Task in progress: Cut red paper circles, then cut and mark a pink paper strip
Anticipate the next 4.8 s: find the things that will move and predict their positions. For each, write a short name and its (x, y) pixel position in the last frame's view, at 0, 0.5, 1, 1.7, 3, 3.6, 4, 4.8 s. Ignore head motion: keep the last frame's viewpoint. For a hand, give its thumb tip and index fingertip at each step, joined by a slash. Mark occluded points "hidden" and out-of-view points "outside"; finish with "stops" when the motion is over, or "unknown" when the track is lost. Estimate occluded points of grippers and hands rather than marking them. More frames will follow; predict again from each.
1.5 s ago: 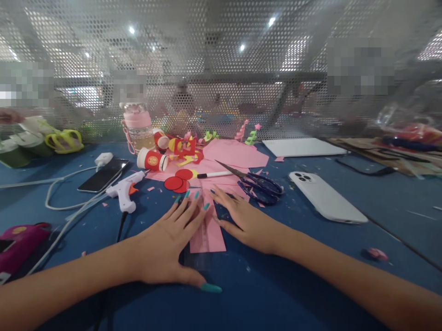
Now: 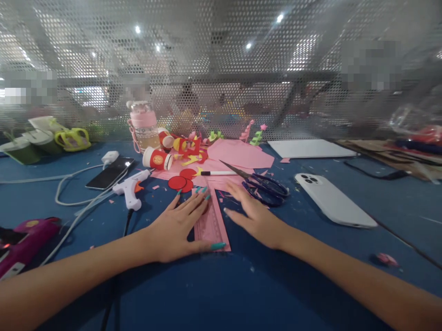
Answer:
white marker pen: (219, 173) (219, 173) (214, 173) (242, 140) (215, 229) (248, 189) (246, 185) (240, 192)
black marker cap: (206, 173) (206, 173) (203, 173) (236, 121) (201, 228) (183, 214) hidden hidden
left hand: (219, 248)/(210, 199) (220, 251)/(210, 200) (215, 251)/(208, 200) (211, 252)/(201, 194) (196, 226)/(192, 234) (185, 214)/(182, 222) (190, 211)/(184, 220) (200, 231)/(207, 204)
right hand: (227, 208)/(221, 180) (232, 187)/(227, 170) (217, 176)/(205, 164) (228, 140)/(223, 150) (214, 224)/(209, 218) (242, 186)/(240, 191) (241, 184)/(242, 194) (232, 191)/(237, 200)

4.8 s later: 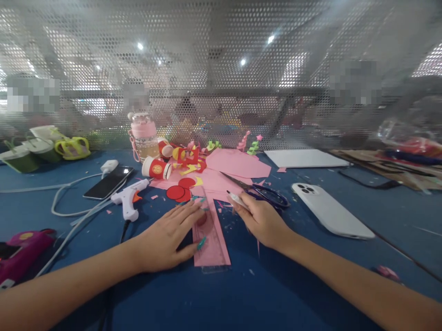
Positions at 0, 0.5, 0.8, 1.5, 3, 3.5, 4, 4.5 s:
white marker pen: (240, 202) (238, 206) (237, 205) (236, 206) (248, 187) (254, 193) stops
left hand: (200, 243)/(207, 214) (202, 243)/(206, 214) (203, 246)/(208, 216) (201, 243)/(205, 211) (205, 248)/(215, 220) (210, 264)/(210, 216) (220, 270)/(214, 212) (218, 270)/(214, 212)
right hand: (232, 202)/(237, 211) (229, 206)/(232, 214) (230, 207)/(236, 216) (229, 208)/(236, 216) (244, 196)/(239, 188) (258, 178)/(267, 198) (254, 184)/(261, 194) (252, 186)/(260, 194)

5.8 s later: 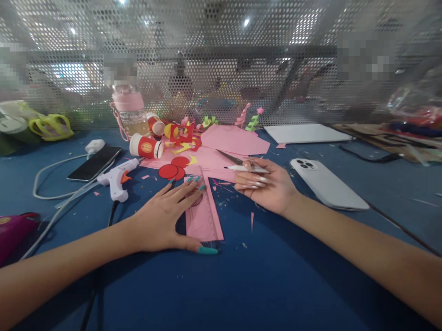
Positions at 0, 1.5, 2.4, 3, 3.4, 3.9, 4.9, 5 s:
white marker pen: (245, 168) (248, 168) (245, 168) (225, 167) (225, 166) (224, 167) (232, 187) (236, 192)
right hand: (246, 160)/(256, 169) (255, 146)/(259, 168) (252, 145)/(241, 163) (199, 161)/(215, 170) (201, 160)/(218, 172) (198, 163)/(218, 174) (201, 182)/(226, 193) (202, 186)/(228, 198)

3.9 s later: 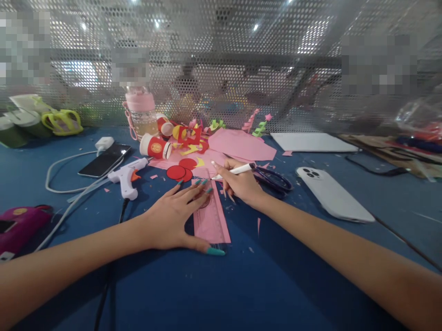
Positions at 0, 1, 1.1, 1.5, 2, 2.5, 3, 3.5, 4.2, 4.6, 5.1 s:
white marker pen: (234, 171) (242, 191) (246, 196) (262, 220) (270, 232) (275, 221) (271, 219) (272, 218) (271, 216) (271, 213) (272, 211)
right hand: (209, 165)/(227, 177) (212, 184)/(235, 196) (213, 189)/(238, 201) (224, 208)/(252, 226) (227, 224)/(261, 245) (242, 209)/(236, 211) (239, 204)/(230, 211) (239, 203)/(231, 208) (239, 201)/(230, 206) (239, 198)/(230, 206) (245, 196)/(230, 204)

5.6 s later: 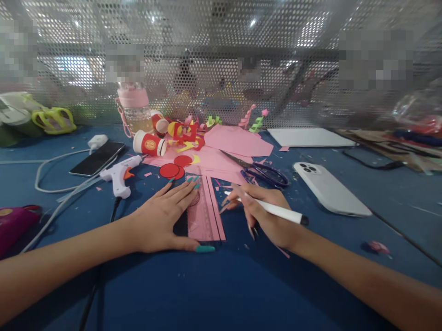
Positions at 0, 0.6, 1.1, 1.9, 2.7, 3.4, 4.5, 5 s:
white marker pen: (267, 207) (268, 208) (268, 206) (268, 207) (267, 208) (271, 205) (229, 162) (224, 161)
right hand: (239, 191)/(225, 200) (241, 192)/(228, 201) (240, 192)/(227, 201) (240, 192)/(228, 202) (239, 191)/(227, 202) (243, 188)/(229, 199) (206, 163)/(213, 166) (200, 164)/(214, 171)

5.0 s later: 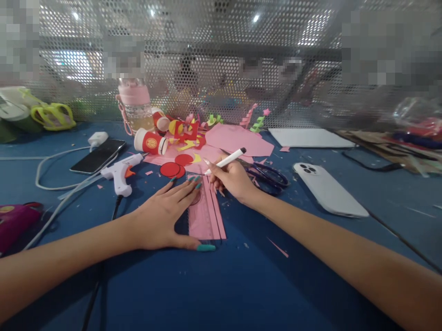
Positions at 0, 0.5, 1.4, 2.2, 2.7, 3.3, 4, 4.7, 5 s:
white marker pen: (226, 161) (222, 162) (229, 194) (270, 205) (266, 187) stops
left hand: (204, 248)/(201, 192) (206, 249)/(202, 191) (205, 251)/(201, 194) (203, 250)/(200, 191) (200, 257)/(198, 192) stops
right hand: (202, 163)/(215, 170) (199, 165)/(212, 172) (202, 197)/(222, 206) (233, 204)/(241, 215) (237, 186)/(249, 201) stops

